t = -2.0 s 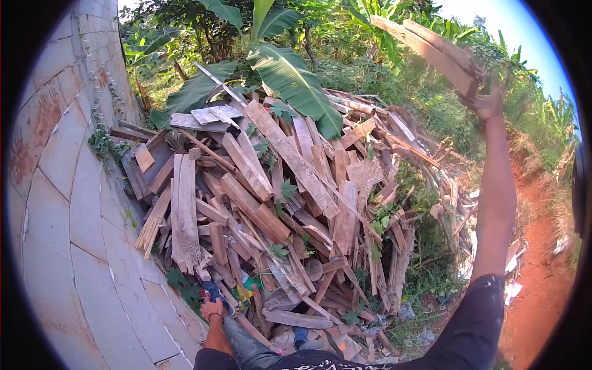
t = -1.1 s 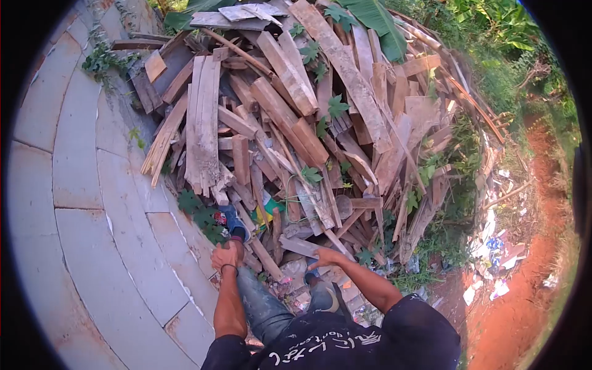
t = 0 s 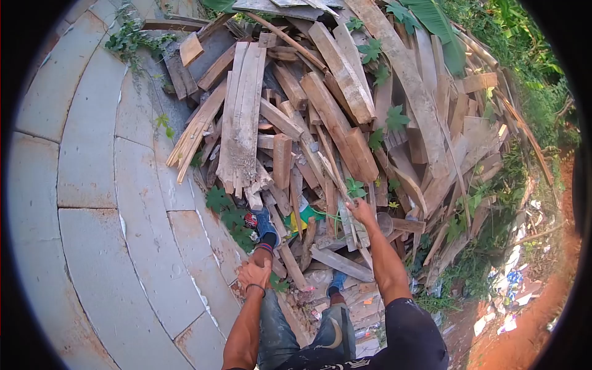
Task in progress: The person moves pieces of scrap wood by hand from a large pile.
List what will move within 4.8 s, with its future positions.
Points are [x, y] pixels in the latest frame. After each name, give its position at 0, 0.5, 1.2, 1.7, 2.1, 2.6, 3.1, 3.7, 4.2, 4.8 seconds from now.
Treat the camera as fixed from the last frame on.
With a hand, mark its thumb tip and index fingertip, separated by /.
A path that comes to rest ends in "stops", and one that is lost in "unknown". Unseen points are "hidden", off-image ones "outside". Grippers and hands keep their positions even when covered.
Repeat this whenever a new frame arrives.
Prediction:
short brown wood block: [361, 154] [359, 149] [440, 100] hidden hidden hidden hidden hidden hidden hidden
pale stepped thick plank: [342, 72] [342, 72] [342, 72] [342, 72] [339, 73] [319, 245] outside hidden hidden hidden
long reddish-brown beam: [328, 118] [328, 118] [328, 118] [328, 118] [328, 118] [328, 118] [328, 118] [328, 114] [332, 129] [409, 208]
left hand: [266, 260]/[250, 259] [258, 256]/[243, 254] [266, 249]/[251, 249] [247, 239]/[232, 239] [247, 234]/[235, 235] [262, 241]/[249, 244] [258, 241]/[247, 246] [249, 238]/[238, 241] [253, 244]/[241, 245] [261, 242]/[248, 245]
right hand: [347, 204]/[354, 200] [356, 172]/[372, 155] [487, 145]/[440, 110] [347, 106]/[366, 93] [339, 114]/[359, 105] [333, 301]/[336, 290] unknown

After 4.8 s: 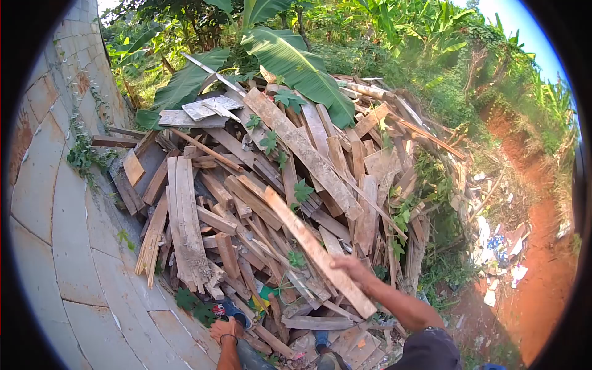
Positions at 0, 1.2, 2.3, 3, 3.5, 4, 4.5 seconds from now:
rough flat brown plank: [253, 202] [253, 202] [253, 202] [222, 265] [272, 296] hidden hidden
short pale slat: [333, 246] [333, 246] [333, 246] [333, 246] [333, 246] [333, 246] [328, 257]
left hand: [231, 319]/[222, 326] [231, 324]/[222, 330] [223, 330]/[215, 332] [237, 332]/[227, 336] [245, 336]/[236, 340] [244, 339]/[237, 344] [250, 349]/[240, 351]
right hand: [331, 263]/[324, 258] [298, 290]/[308, 276] [302, 233]/[304, 221] [281, 284]/[277, 263] [323, 331]/[321, 312] [320, 119]/[329, 98] [334, 278]/[336, 273]

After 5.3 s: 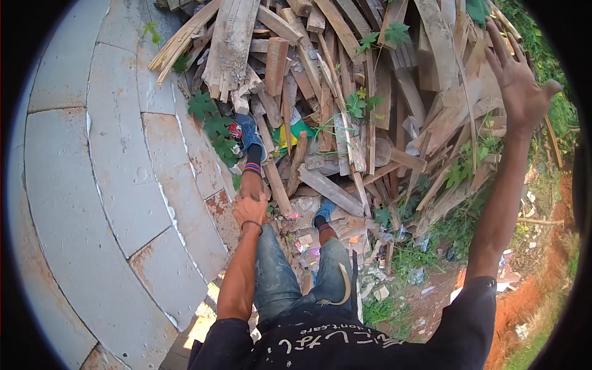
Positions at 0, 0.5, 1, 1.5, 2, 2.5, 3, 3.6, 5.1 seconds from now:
narrow brown wood scrap: [327, 116] [327, 116] [326, 112] [320, 87] hidden hidden hidden hidden hidden
narrow tan plank: [339, 26] [339, 26] [339, 26] [339, 26] [333, 14] [278, 168] hidden hidden hidden
wide weathered grey board: [230, 39] [230, 39] [230, 39] [230, 39] [230, 39] [230, 39] [230, 39] [235, 22] [439, 290]
left hand: [261, 194]/[246, 192] [252, 204]/[240, 200] [245, 198]/[235, 195] [232, 180]/[224, 178] [216, 147]/[209, 148] [236, 165]/[225, 166] [242, 170]/[232, 173] [215, 154]/[209, 158] [262, 159]/[248, 164]

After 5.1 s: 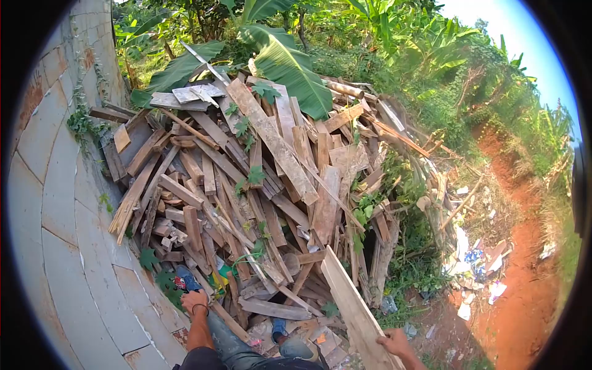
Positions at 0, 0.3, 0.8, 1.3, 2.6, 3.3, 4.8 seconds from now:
wide weathered grey board: [359, 316] [424, 213] [320, 27] hidden hidden hidden hidden
short reddish wood block: [192, 228] [192, 228] [192, 228] [192, 228] [254, 54] hidden hidden
small cement-crusted wood scrap: [174, 235] [174, 235] [174, 235] [174, 235] [174, 235] [164, 238] [245, 14]
left hand: [199, 290]/[192, 296] [201, 287]/[193, 293] [190, 300]/[184, 305] [182, 298]/[175, 302] [187, 301]/[180, 307] [180, 299]/[175, 308] [181, 297]/[177, 303]
right hand: [378, 340]/[381, 339] [449, 291]/[454, 278] [247, 77]/[248, 47] [189, 233]/[196, 221] [300, 81]/[306, 90] [164, 244]/[165, 236] [236, 147]/[249, 149]

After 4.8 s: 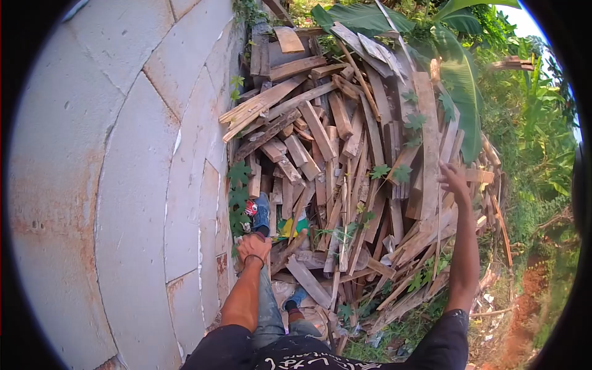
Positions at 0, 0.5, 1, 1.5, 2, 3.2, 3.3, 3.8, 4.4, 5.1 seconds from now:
splintered yellowish plank: [261, 105] [261, 105] [290, 118] [357, 209] hidden hidden hidden hidden hidden hidden
dark brown square batten: hidden hidden [273, 98] [273, 98] [273, 98] [273, 98] [273, 98] [272, 97] [272, 97] [332, 249]
left hand: [266, 239]/[253, 239] [246, 220]/[236, 223] [249, 228]/[239, 233] [270, 242]/[256, 245] [270, 242]/[256, 243] [247, 215]/[237, 216] [243, 215]/[233, 215] [240, 204]/[230, 206] [240, 205]/[231, 210] [261, 233]/[248, 237]
right hand: [442, 161]/[441, 167] [238, 125]/[235, 136] [294, 134]/[292, 133] [408, 287]/[395, 276] unknown

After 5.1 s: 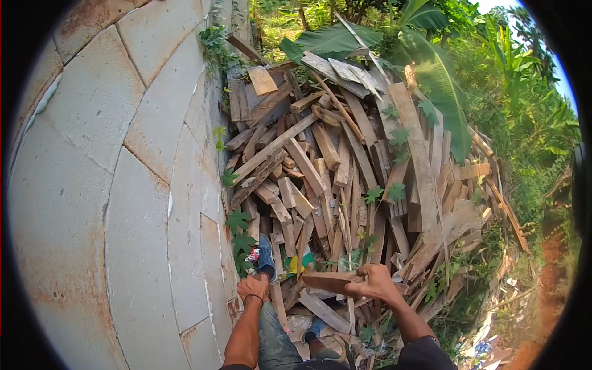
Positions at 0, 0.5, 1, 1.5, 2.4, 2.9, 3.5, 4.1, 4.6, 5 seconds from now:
dark brown square batten: [333, 283] [481, 193] [485, 76] hidden hidden hidden hidden hidden hidden hidden
short worn wood offcut: [265, 192] [265, 192] [265, 192] [266, 192] [314, 285] [491, 88] hidden hidden hidden hidden
stained pale batten: [280, 211] [280, 211] [280, 211] [280, 211] [280, 211] [280, 211] [275, 202] [311, 285] [465, 32] hidden
left hand: [265, 276]/[253, 282] [276, 283]/[262, 286] [273, 280]/[260, 283] [259, 269]/[247, 269] [269, 280]/[256, 284] [270, 282]/[258, 284] [262, 274]/[249, 273] [270, 278]/[258, 281] [269, 276]/[257, 280] [262, 264]/[251, 264]
right hand: [351, 286]/[361, 277] [526, 197]/[521, 202] [413, 193]/[417, 193] [262, 202]/[274, 194] [323, 288]/[321, 297] [487, 154]/[468, 155] [276, 222]/[289, 216] [343, 291]/[333, 298] [454, 140]/[446, 129] [310, 190]/[322, 181]

